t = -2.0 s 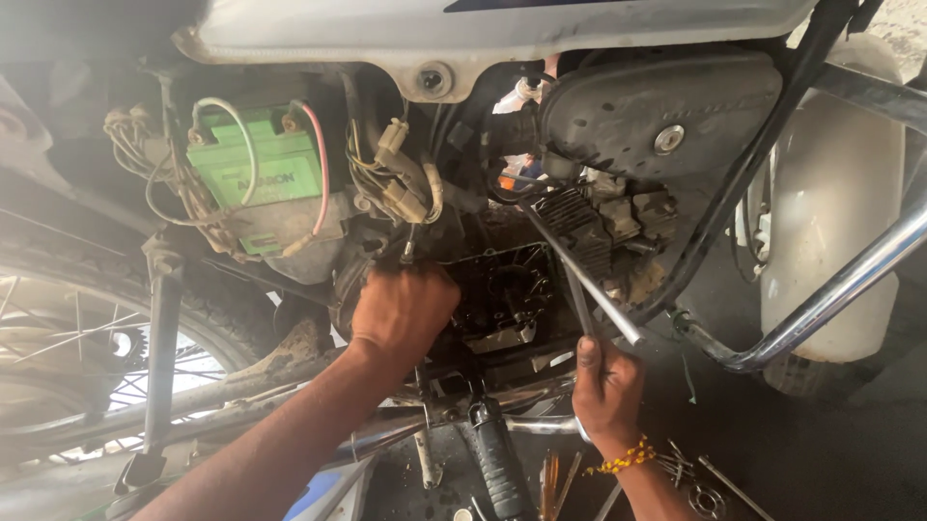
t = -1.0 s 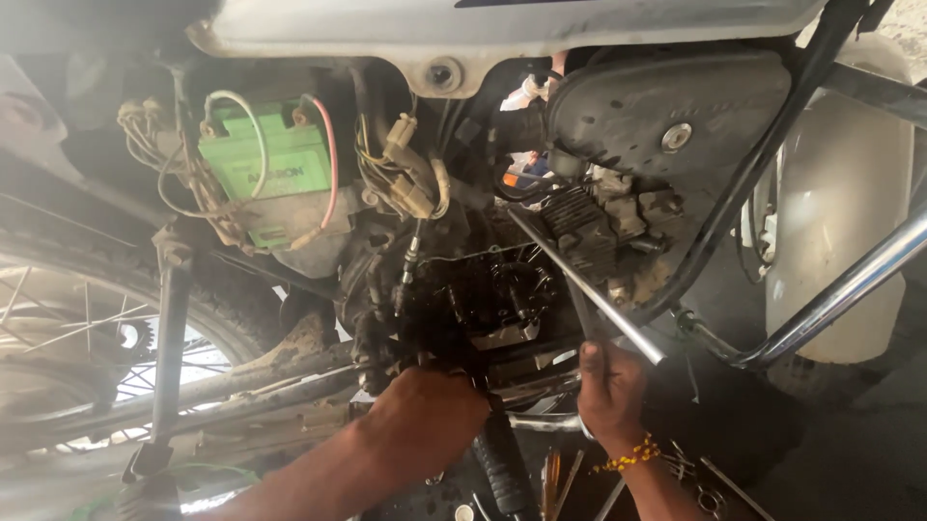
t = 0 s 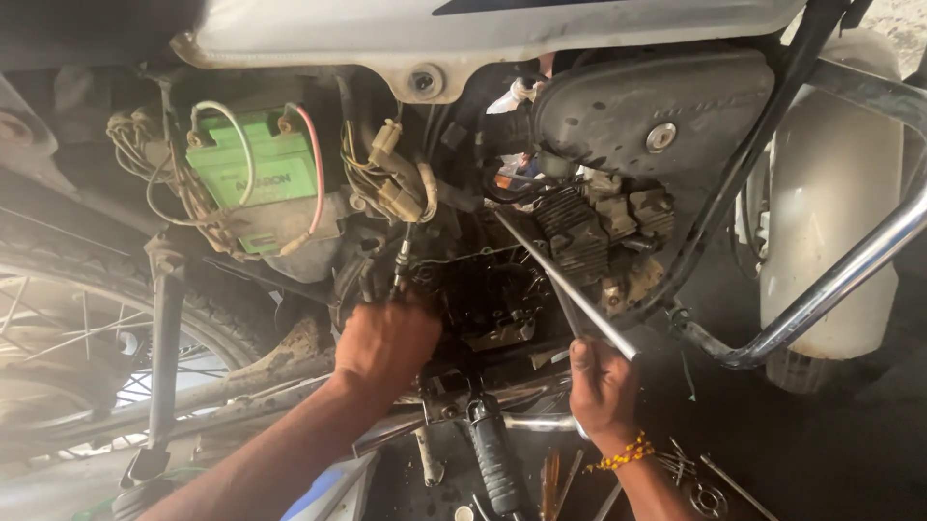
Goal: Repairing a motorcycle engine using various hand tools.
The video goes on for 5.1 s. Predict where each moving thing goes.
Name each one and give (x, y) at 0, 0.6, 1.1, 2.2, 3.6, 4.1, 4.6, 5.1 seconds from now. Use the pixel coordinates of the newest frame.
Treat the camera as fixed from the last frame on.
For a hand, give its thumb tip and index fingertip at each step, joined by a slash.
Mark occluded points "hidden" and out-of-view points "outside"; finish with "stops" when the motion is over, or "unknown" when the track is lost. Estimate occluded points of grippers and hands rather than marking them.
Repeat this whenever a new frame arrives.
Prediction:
steel T-handle socket wrench: (562, 284) (569, 282) (572, 282) (619, 295) (623, 311) (619, 315) (597, 322) (587, 333)
left hand: (410, 333)/(405, 329) (415, 305)/(406, 302) (413, 315)/(409, 303) (499, 288)/(519, 255) (485, 255)/(495, 231) (525, 484)/(516, 451) (512, 456)/(529, 391) (503, 442)/(500, 391)
right hand: (578, 342)/(576, 367) (578, 342)/(573, 364) (579, 342)/(576, 370) (629, 346)/(630, 369) (638, 366)/(647, 402) (638, 366)/(641, 393) (633, 370)/(640, 385) (623, 373)/(630, 391)

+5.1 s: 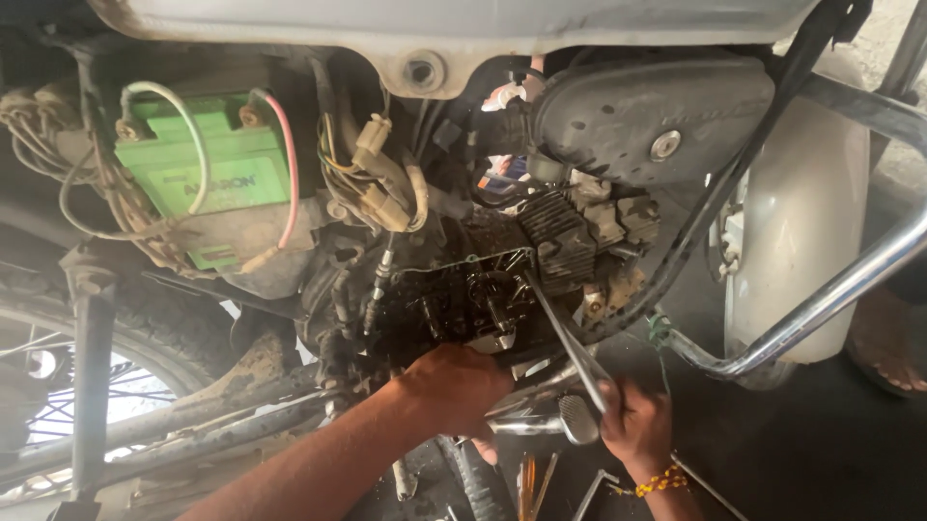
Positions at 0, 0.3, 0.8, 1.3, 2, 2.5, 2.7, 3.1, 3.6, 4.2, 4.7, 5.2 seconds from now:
steel T-handle socket wrench: (566, 340) (568, 339) (575, 336) (574, 344) (569, 338) (581, 340) (584, 341) (591, 345) (590, 348) (576, 328) (587, 326) (600, 333)
right hand: (605, 382)/(611, 400) (606, 385)/(612, 402) (607, 406)/(605, 397) (596, 400)/(600, 397) (592, 391)/(588, 394) (600, 392)/(601, 404) (603, 388)/(601, 404) (603, 385)/(598, 395) (605, 381)/(608, 385) (602, 379)/(605, 386) (607, 371)/(607, 390) (609, 368)/(606, 391)

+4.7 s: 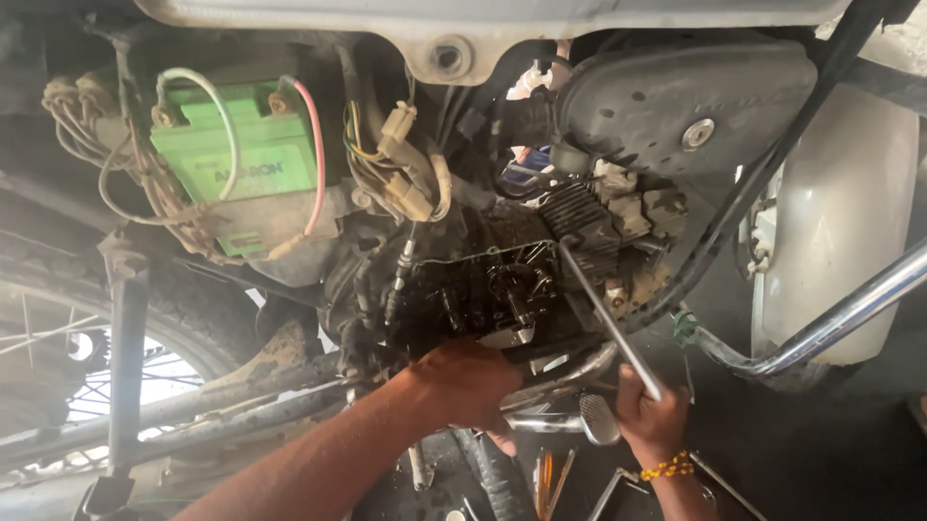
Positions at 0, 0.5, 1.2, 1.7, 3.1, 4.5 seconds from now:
left hand: (507, 458)/(496, 403) (507, 457)/(496, 402) (507, 456)/(494, 408) (510, 452)/(495, 406) (510, 446)/(494, 399) (510, 455)/(514, 387)
right hand: (625, 366)/(624, 385) (627, 363)/(623, 386) (625, 364)/(623, 382) (623, 376)/(624, 393) (616, 381)/(614, 393) (614, 385)/(612, 398)

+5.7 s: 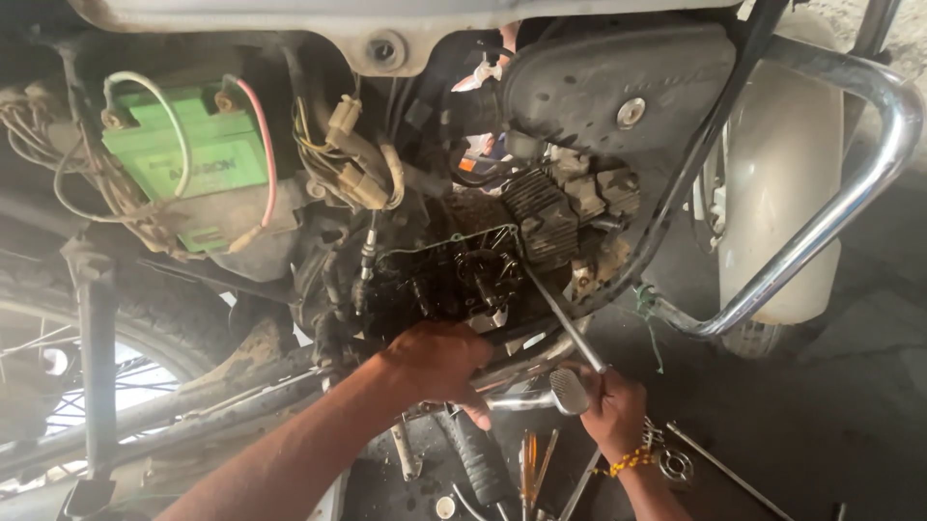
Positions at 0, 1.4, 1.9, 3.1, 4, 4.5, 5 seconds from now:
steel T-handle socket wrench: (562, 318) (563, 337) (570, 330) (559, 296) (570, 314) (544, 313) (570, 314)
left hand: (483, 434)/(475, 380) (480, 424)/(473, 368) (481, 424)/(466, 373) (477, 409)/(471, 370) (487, 425)/(481, 387) (468, 427)/(456, 394) (477, 440)/(466, 400)
right hand: (587, 368)/(579, 369) (589, 386)/(582, 390) (586, 379)/(577, 384) (582, 366)/(591, 391) (610, 367)/(609, 374) (583, 369)/(596, 397) (592, 382)/(586, 387)

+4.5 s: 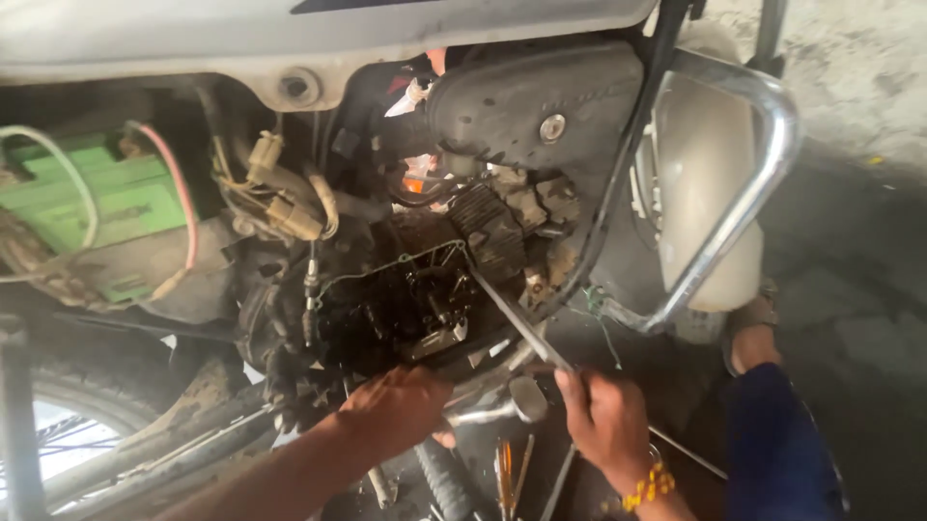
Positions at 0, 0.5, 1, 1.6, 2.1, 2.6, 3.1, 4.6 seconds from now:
steel T-handle socket wrench: (519, 321) (544, 320) (531, 328) (516, 334) (523, 328) (516, 327) (521, 332) (546, 347)
right hand: (562, 375)/(577, 401) (570, 388)/(566, 393) (570, 376)/(570, 379) (563, 375)/(569, 384) (566, 378)/(566, 378) (560, 380)/(562, 381) (552, 377)/(560, 383) (557, 388)/(553, 383)

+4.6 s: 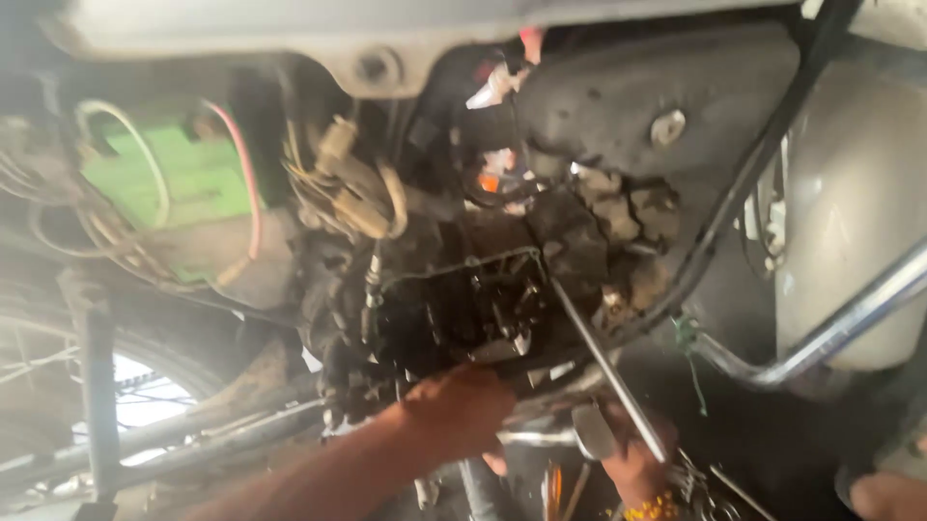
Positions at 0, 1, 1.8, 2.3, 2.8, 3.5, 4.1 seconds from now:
steel T-handle socket wrench: (603, 362) (604, 368) (598, 359) (598, 365) (590, 356) stops
right hand: (610, 407)/(606, 402) (607, 403)/(609, 399) (615, 405)/(609, 397) (601, 403)/(600, 396) (593, 410)/(602, 400) stops

